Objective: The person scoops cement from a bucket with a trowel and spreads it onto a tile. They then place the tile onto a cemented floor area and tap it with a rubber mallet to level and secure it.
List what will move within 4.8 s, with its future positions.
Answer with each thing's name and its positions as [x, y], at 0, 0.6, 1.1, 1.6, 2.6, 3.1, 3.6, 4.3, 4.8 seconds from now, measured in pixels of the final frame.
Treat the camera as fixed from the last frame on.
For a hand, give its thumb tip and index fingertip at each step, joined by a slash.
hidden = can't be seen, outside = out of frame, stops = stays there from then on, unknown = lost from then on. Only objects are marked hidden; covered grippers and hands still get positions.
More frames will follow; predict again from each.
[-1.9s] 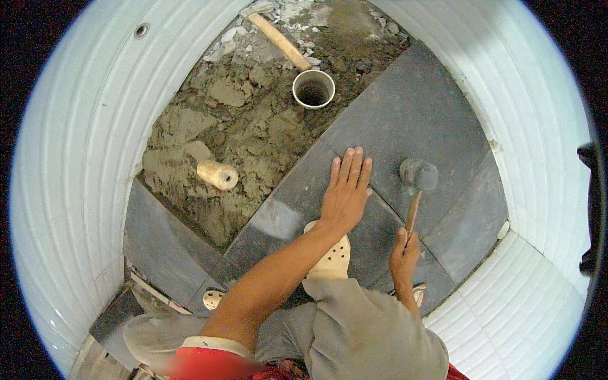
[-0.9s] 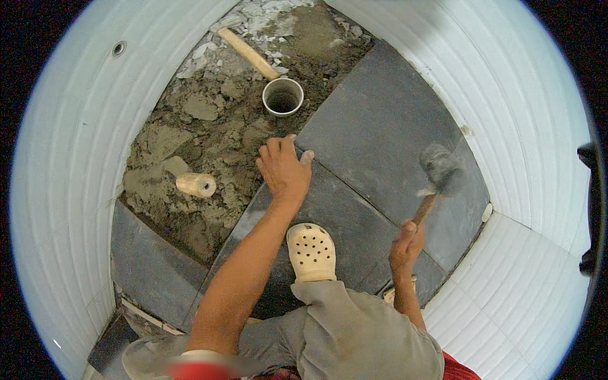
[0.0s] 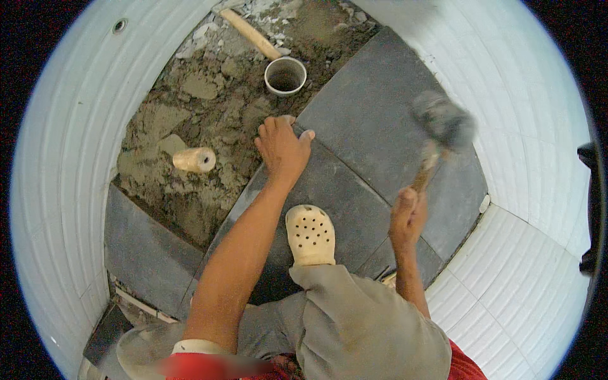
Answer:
rubber mallet with wooden handle: [437, 139] [429, 144] [440, 174] [416, 172] [398, 139] [421, 147] [447, 162] [394, 131] [426, 147]
right hand: [409, 191]/[404, 196] [392, 196]/[390, 194] [388, 205]/[390, 202] [383, 201]/[386, 199] [382, 195]/[384, 197] [394, 199]/[394, 197] [399, 200]/[398, 201] [378, 189]/[381, 189] [388, 189]/[389, 185]

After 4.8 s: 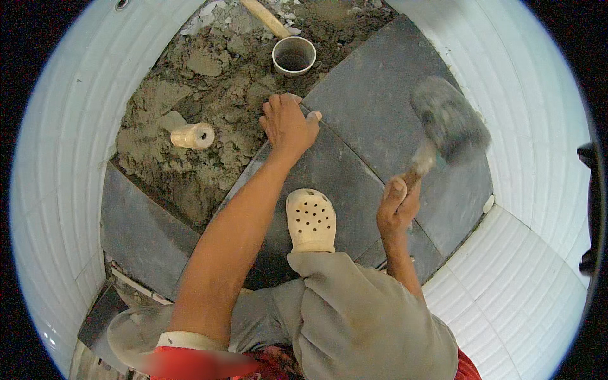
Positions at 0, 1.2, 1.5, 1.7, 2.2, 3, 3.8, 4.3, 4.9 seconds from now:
rubber mallet with wooden handle: [437, 139] [423, 145] [410, 158] [453, 170] [436, 159] [445, 164] [439, 182] [431, 159] [448, 140]
left hand: [315, 117]/[296, 103] [312, 114]/[290, 99] [311, 116]/[291, 99] [324, 115]/[309, 85] [360, 149]/[369, 102] [360, 149]/[369, 101] [362, 146]/[370, 99] [361, 148]/[368, 102] [381, 144]/[396, 101]
right hand: [395, 178]/[396, 175] [394, 190]/[392, 197] [387, 195]/[384, 200] [414, 202]/[402, 204] [409, 200]/[400, 202] [413, 200]/[405, 198] [404, 209]/[399, 205] [413, 185]/[406, 187] [426, 171]/[411, 176]

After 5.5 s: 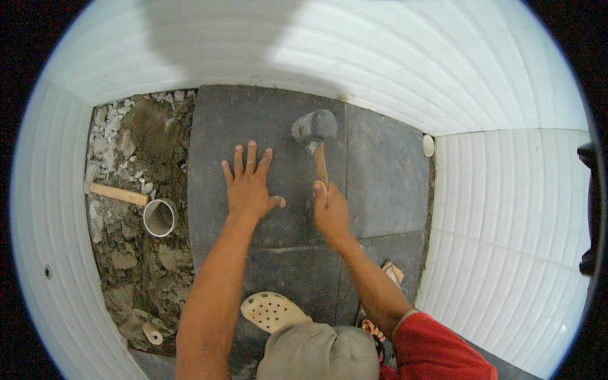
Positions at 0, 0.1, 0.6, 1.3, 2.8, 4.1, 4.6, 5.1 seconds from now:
rubber mallet with wooden handle: [316, 140] [328, 134] [310, 128] [319, 135] [305, 109] [319, 122] [300, 125] [303, 187]
right hand: [318, 185]/[320, 195] [320, 181]/[321, 191] [313, 172]/[316, 179] [325, 176]/[323, 178] [311, 174]/[308, 179] [307, 177]/[311, 178] [309, 185]/[310, 188] [316, 222]/[323, 222]

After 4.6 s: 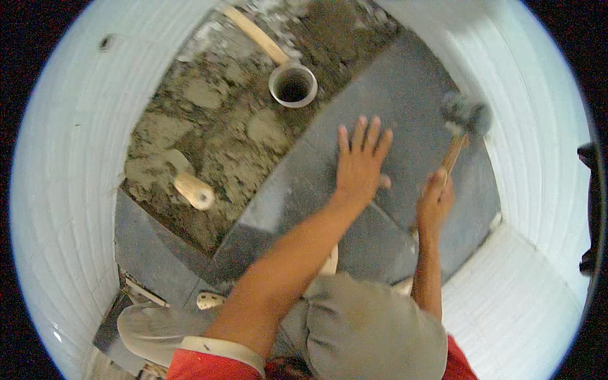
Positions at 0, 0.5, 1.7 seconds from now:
rubber mallet with wooden handle: [462, 129] [423, 171] [465, 141]
left hand: [389, 182]/[390, 131] [384, 179]/[385, 128] [393, 162]/[418, 114]
right hand: [434, 174]/[426, 176] [414, 205]/[412, 208] [438, 177]/[433, 183]

